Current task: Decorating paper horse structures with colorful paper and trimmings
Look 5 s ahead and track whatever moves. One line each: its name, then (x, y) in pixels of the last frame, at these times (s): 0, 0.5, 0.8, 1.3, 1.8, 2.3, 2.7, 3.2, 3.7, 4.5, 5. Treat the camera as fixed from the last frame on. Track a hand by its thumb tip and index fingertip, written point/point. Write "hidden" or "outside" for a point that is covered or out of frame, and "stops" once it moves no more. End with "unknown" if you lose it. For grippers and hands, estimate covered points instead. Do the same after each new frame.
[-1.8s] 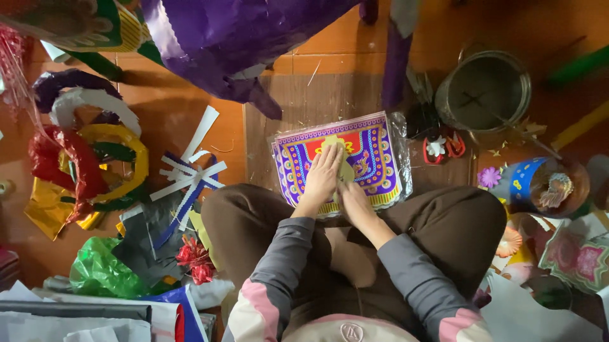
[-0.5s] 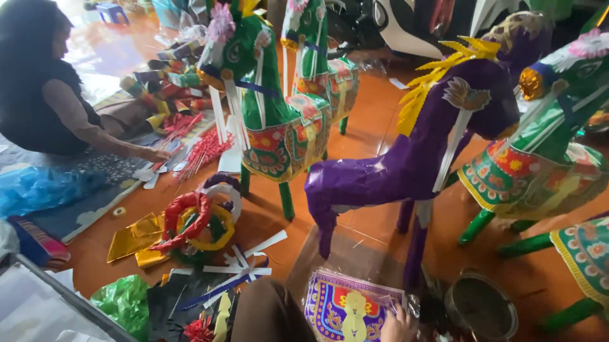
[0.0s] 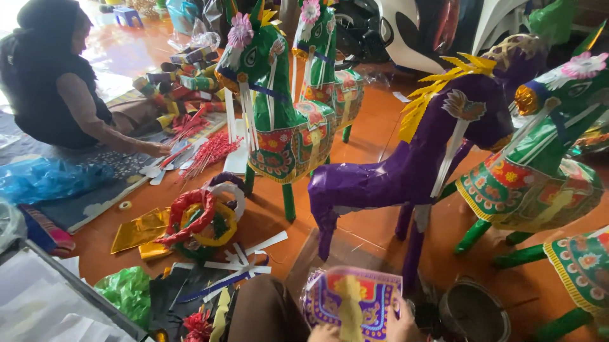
purple patterned paper panel with gold cutout: (354, 304) (364, 310) (364, 301) (373, 267) (368, 215) (371, 214) (373, 211) (372, 213) (372, 213) (366, 210) (366, 210)
left hand: (344, 338)/(340, 332) outside/(358, 334) (362, 290)/(357, 287) (321, 233)/(321, 238) (318, 184)/(315, 185) (324, 186)/(320, 189) (332, 181)/(326, 171) (382, 174)/(371, 162) (379, 171)/(369, 164) (340, 175)/(336, 150) (297, 190)/(296, 172)
right hand: (390, 307)/(395, 294) (388, 307)/(384, 296) (388, 308)/(383, 294) (420, 238)/(416, 241) (413, 201)/(413, 207) (421, 198)/(428, 202) (422, 197)/(428, 202) (435, 194)/(447, 193) (412, 194)/(461, 168) (455, 220)/(466, 207) (439, 340)/(439, 327)

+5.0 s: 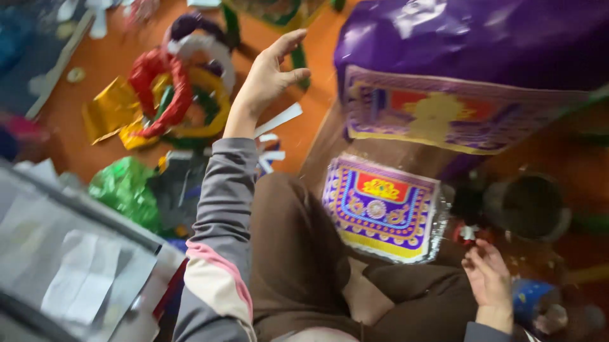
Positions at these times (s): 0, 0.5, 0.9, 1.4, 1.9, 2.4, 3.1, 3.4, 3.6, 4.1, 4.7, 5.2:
pink and green paper cutout with white back: hidden hidden hidden hidden outside outside outside outside outside outside outside (425, 255)
left hand: (308, 75)/(305, 36) (231, 146)/(237, 145) (262, 160)/(261, 168) (353, 196)/(351, 189) (361, 201)/(361, 201) (361, 201)/(360, 201) (353, 197)/(353, 197) (354, 194)/(355, 192) (353, 195)/(356, 193) (366, 206)/(365, 205) (353, 205)/(354, 204) (376, 251)/(391, 208)
right hand: (476, 255)/(480, 240) (464, 250)/(470, 236) (470, 245)/(476, 237) (530, 285)/(538, 282) outside outside (469, 270)/(480, 256) (467, 265)/(478, 251) (472, 268)/(497, 254) outside outside (413, 271)/(417, 267)

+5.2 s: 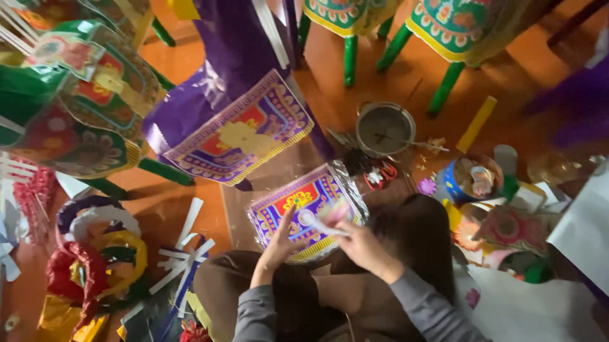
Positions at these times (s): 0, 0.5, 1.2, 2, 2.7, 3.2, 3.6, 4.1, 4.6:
pink and green paper cutout with white back: (325, 215) (289, 210) (294, 207) (297, 209) (290, 200) (289, 201) (287, 213) (296, 207) (296, 208)
thin glue stick applicator: (417, 143) (401, 138) (357, 149) (313, 203) (309, 217) (327, 207) (316, 197) (293, 203) (286, 190)
left hand: (308, 243)/(294, 206) (282, 220)/(284, 211) (282, 213)/(273, 201) (288, 222)/(284, 214) (277, 229)/(282, 222) (319, 246)/(314, 233) (326, 248)/(318, 231) (329, 250)/(321, 236) (329, 249)/(322, 235)
right hand: (331, 232)/(332, 226) (399, 144)/(395, 143) (360, 168)/(357, 163) (328, 203)/(323, 202) (329, 207)/(326, 210) (347, 197)/(345, 199) (332, 195)/(326, 195) (315, 200)/(312, 201) (308, 196)/(308, 197)

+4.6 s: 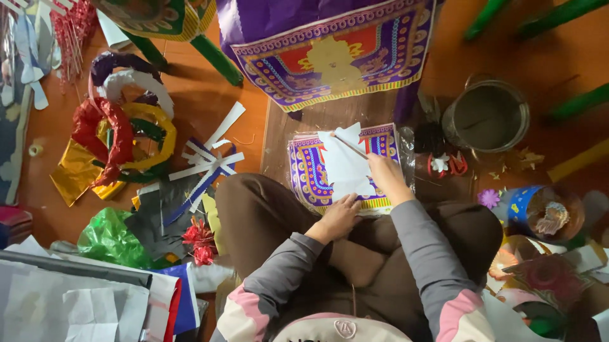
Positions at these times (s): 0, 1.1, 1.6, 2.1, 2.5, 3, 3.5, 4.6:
pink and green paper cutout with white back: (345, 163) (347, 161) (345, 161) (346, 160) (349, 163) (331, 170) (253, 28) outside
thin glue stick applicator: (351, 146) (372, 155) (395, 187) (377, 176) (475, 140) (519, 200) hidden hidden
left hand: (361, 219)/(361, 202) (362, 219)/(362, 201) (361, 220)/(361, 202) (362, 219)/(362, 202) (356, 214)/(364, 197) (317, 178)/(301, 153) (222, 22)/(206, 10) (288, 33)/outside
right hand: (368, 159)/(365, 160) (377, 157)/(375, 155) (420, 187)/(417, 187) (384, 170)/(378, 165) (480, 166)/(481, 163) (345, 171)/(346, 168) outside outside

